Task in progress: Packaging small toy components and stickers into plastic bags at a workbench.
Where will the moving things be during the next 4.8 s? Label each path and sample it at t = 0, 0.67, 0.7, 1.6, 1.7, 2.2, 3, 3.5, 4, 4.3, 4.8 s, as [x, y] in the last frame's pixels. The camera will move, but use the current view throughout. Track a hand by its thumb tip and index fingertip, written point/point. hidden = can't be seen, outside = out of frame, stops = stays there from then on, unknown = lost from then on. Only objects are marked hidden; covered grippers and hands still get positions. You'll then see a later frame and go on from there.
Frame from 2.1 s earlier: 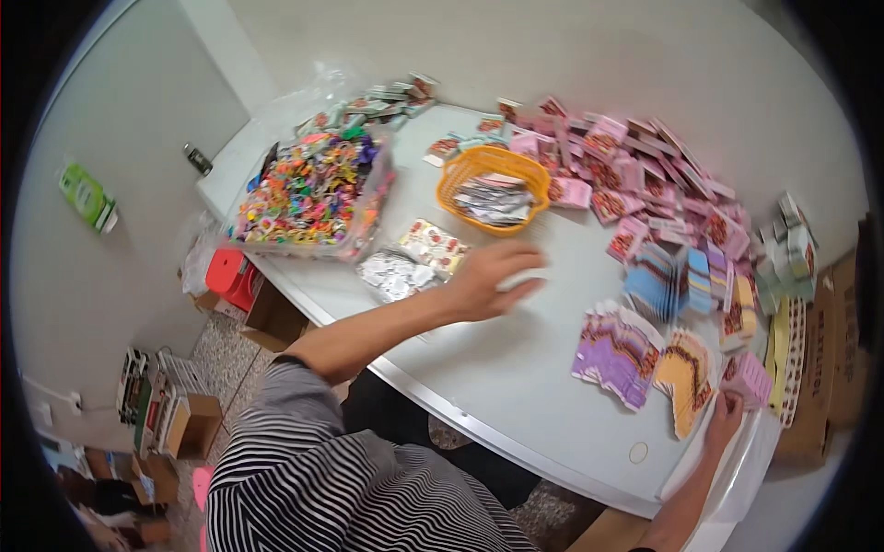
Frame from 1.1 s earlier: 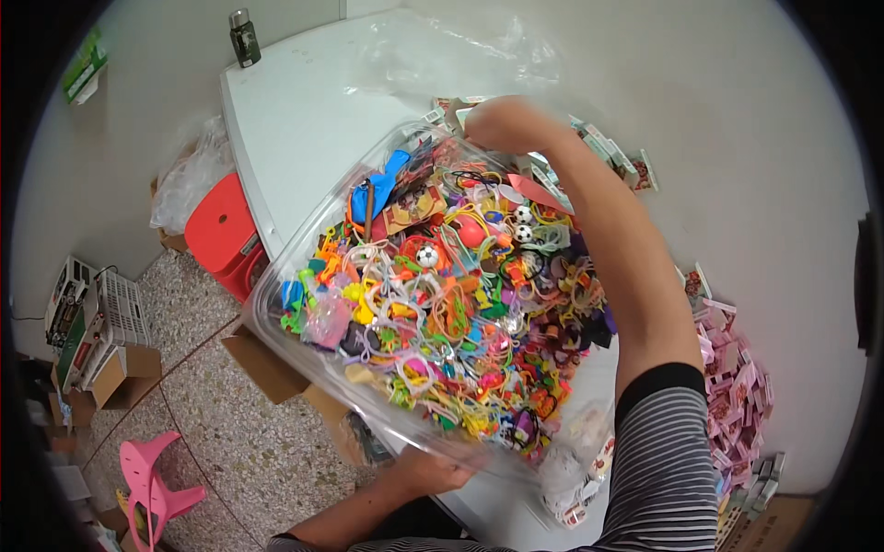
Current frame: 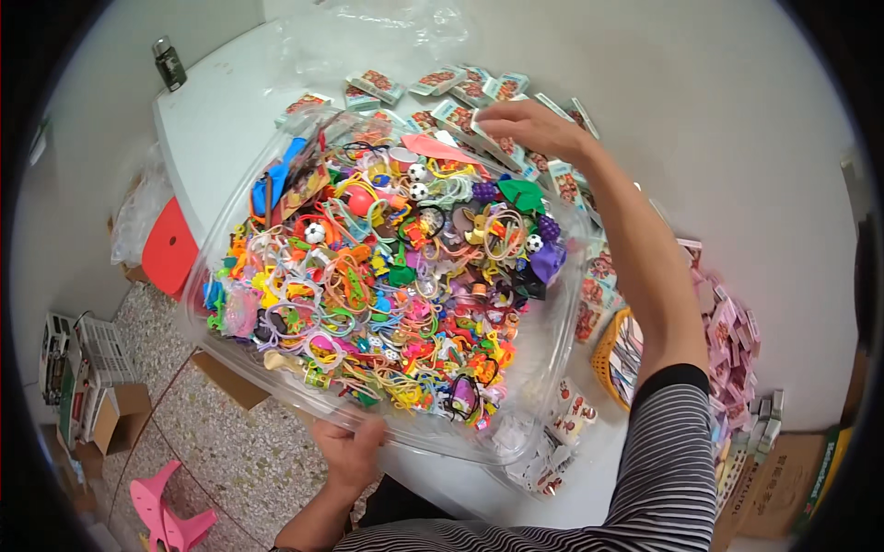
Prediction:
clear plastic bin of colorful small toys: [384, 283] [426, 286] [426, 284] [438, 304] [438, 308] [435, 334] [438, 345] stops
mint green printed carton: hidden hidden hidden [588, 290] [588, 290] [572, 293] [568, 509] [557, 503] [544, 517] [537, 517] [537, 514]
mint green printed carton with open white flap: hidden hidden hidden [575, 322] [575, 322] [561, 318] [584, 483] [565, 495] [554, 510] [547, 510] [594, 485]
left hand: [372, 418]/[383, 430] [298, 385]/[318, 402] [298, 387]/[318, 404] [298, 373]/[310, 365] [296, 370]/[313, 371] [293, 367]/[321, 379] [546, 490]/[566, 487] [559, 508]/[559, 484] [555, 511]/[549, 501] [546, 511]/[541, 499] [541, 517]/[541, 497]
right hand: [486, 129]/[487, 133] [444, 107]/[432, 92] [434, 109]/[419, 90] [571, 221]/[552, 184] [582, 227]/[574, 191] [579, 341]/[582, 280] [585, 492]/[593, 500] [577, 526]/[621, 501] [553, 530]/[572, 514] [549, 526]/[572, 514] [599, 483]/[626, 469]

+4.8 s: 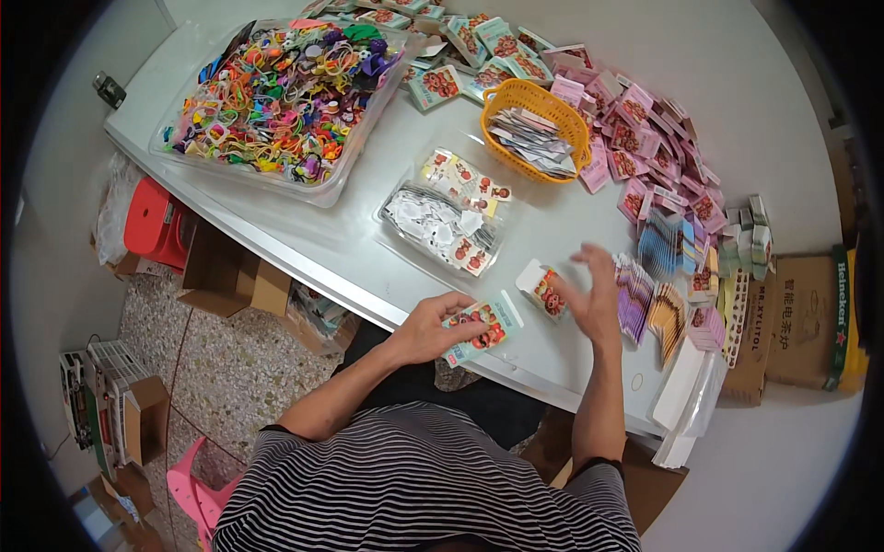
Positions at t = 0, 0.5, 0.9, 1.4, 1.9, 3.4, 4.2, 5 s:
mint green printed carton: [479, 328] [399, 258] [381, 259] [385, 263] [376, 259] [404, 295] [418, 298] [423, 291]
mint green printed carton: [435, 87] [430, 92] [407, 143] [407, 143] [407, 143] hidden hidden hidden
bunch of mint green cartons: hidden hidden hidden [435, 39] [463, 92] [391, 148] stops
left hand: [481, 329]/[480, 310] [391, 254]/[389, 247] [373, 257]/[367, 247] [383, 264]/[372, 252] [371, 259]/[365, 247] [394, 295]/[385, 270] [412, 300]/[411, 279] [419, 296]/[421, 276]
right hand: [550, 284]/[574, 256] [449, 96]/[421, 72] [435, 82]/[430, 69] [444, 44]/[448, 26] [473, 62]/[472, 74] [546, 124]/[543, 107] [536, 129]/[516, 106] [537, 136]/[534, 125]

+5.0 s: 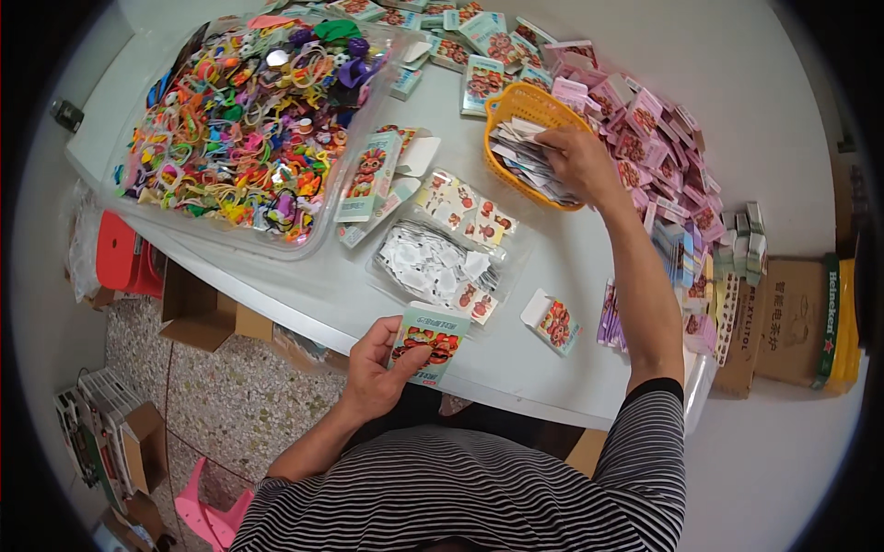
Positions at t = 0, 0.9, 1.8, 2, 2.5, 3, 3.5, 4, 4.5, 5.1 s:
mint green printed carton: [428, 345] [415, 375] [481, 387] [485, 399] [463, 395] [466, 398] [471, 406] [483, 404] [453, 371] [433, 361]
flat packet with yellow cartoon dog: hidden [548, 148] [562, 364] [534, 370] [536, 380] [515, 399] [491, 399] hidden hidden hidden
left hand: [424, 351]/[423, 325] [414, 381]/[411, 359] [474, 399]/[469, 381] [479, 419]/[478, 379] [479, 433]/[456, 375] [467, 417]/[461, 369] [478, 425]/[470, 380] [473, 413]/[476, 388] [448, 387]/[450, 363] [431, 377]/[431, 352]
right hand: [543, 151]/[539, 136] [577, 150]/[574, 138] [598, 353]/[580, 344] [555, 352]/[534, 361] [578, 366]/[565, 355] [538, 384]/[537, 377] [512, 383]/[509, 372] [517, 384]/[507, 372] [520, 286]/[515, 265] [490, 259]/[482, 247]

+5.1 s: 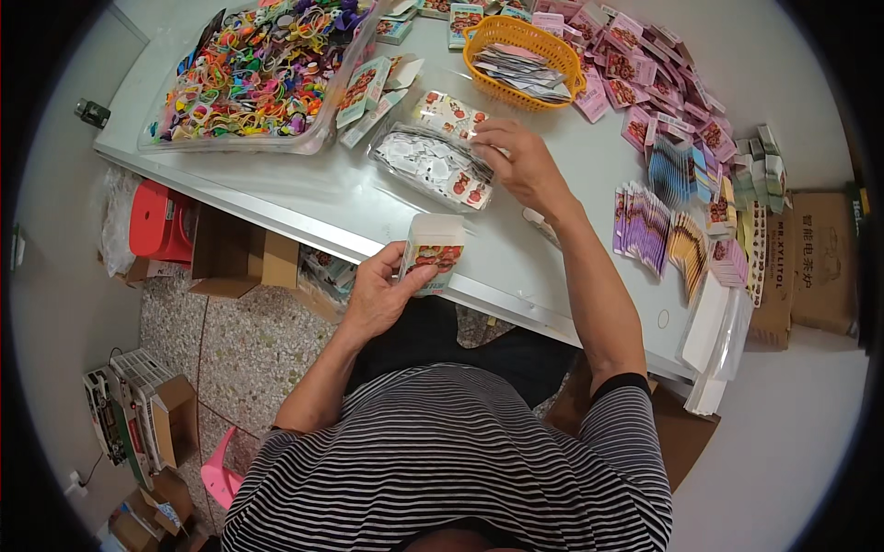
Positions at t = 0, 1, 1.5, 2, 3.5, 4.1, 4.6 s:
mint green printed carton: [434, 255] [449, 249] [436, 247] [434, 242] [357, 247] [340, 231] [339, 235]
small cartoon sticker: hidden hidden [479, 128] [496, 109] hidden hidden hidden
left hand: [431, 270]/[432, 249] [443, 265]/[444, 241] [433, 265]/[433, 241] [431, 259]/[430, 236] [355, 263]/[355, 244] [339, 249]/[336, 228] [339, 251]/[337, 232]
right hand: [481, 154]/[475, 146] [493, 125]/[490, 116] [489, 136]/[495, 129] [505, 121]/[502, 117] [307, 103]/[298, 98] [282, 67]/[281, 74] [284, 96]/[289, 91]

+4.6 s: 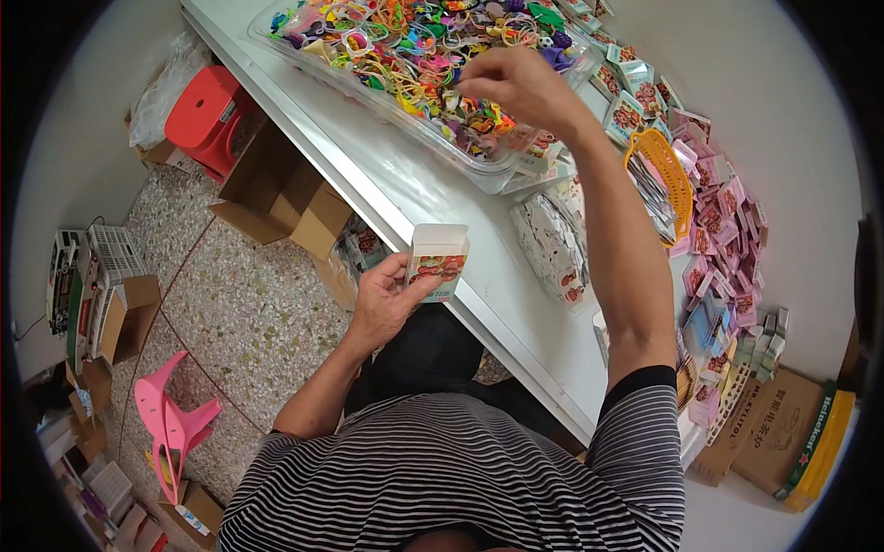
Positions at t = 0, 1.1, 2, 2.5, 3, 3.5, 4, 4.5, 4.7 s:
mint green printed carton: [437, 262] [537, 318] [564, 350] [585, 371] [583, 386] [583, 380] [583, 371] [579, 368] [579, 348]
black hair tie with yellow charm: [457, 80] [561, 315] [581, 355] [596, 362] [597, 378] [599, 383] hidden hidden hidden
left hand: [433, 280]/[434, 257] [523, 336]/[533, 307] [562, 367]/[570, 348] [578, 383]/[585, 365] [576, 399]/[582, 383] [572, 391]/[579, 374] [567, 377]/[576, 359] [560, 372]/[571, 353] [567, 362]/[577, 342]
right hand: [462, 92]/[463, 87] [585, 323]/[587, 307] [578, 376]/[585, 368] [636, 384]/[637, 371] [647, 381]/[645, 365] [586, 398]/[596, 384] [586, 396]/[607, 380] [584, 394]/[602, 379] [621, 386]/[625, 373]

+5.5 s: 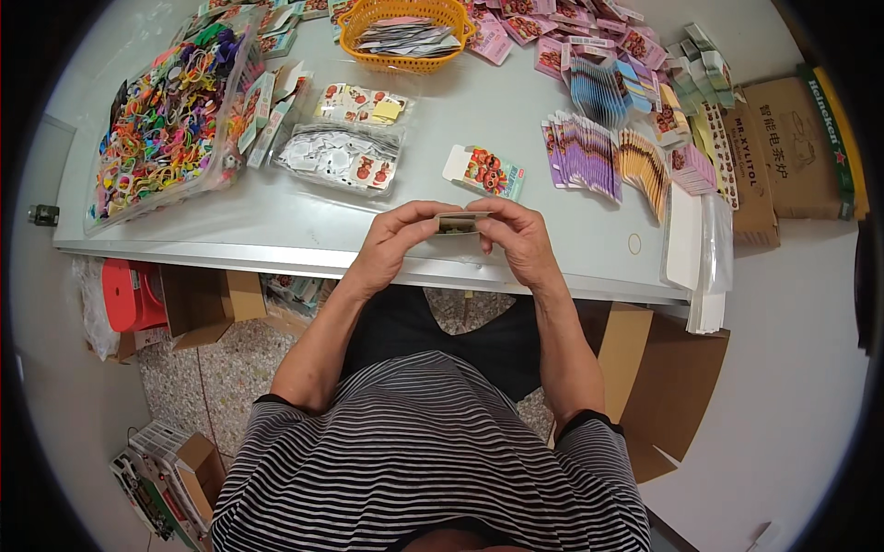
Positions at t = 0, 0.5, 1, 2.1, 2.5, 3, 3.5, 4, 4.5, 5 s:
left hand: [432, 227]/[450, 209] [436, 227]/[443, 216] [436, 225]/[442, 210] [433, 241]/[441, 221] [436, 239]/[442, 218] [437, 241]/[443, 217] [437, 245]/[441, 219] [437, 254]/[443, 220] [436, 256]/[447, 223] [436, 241]/[442, 215]

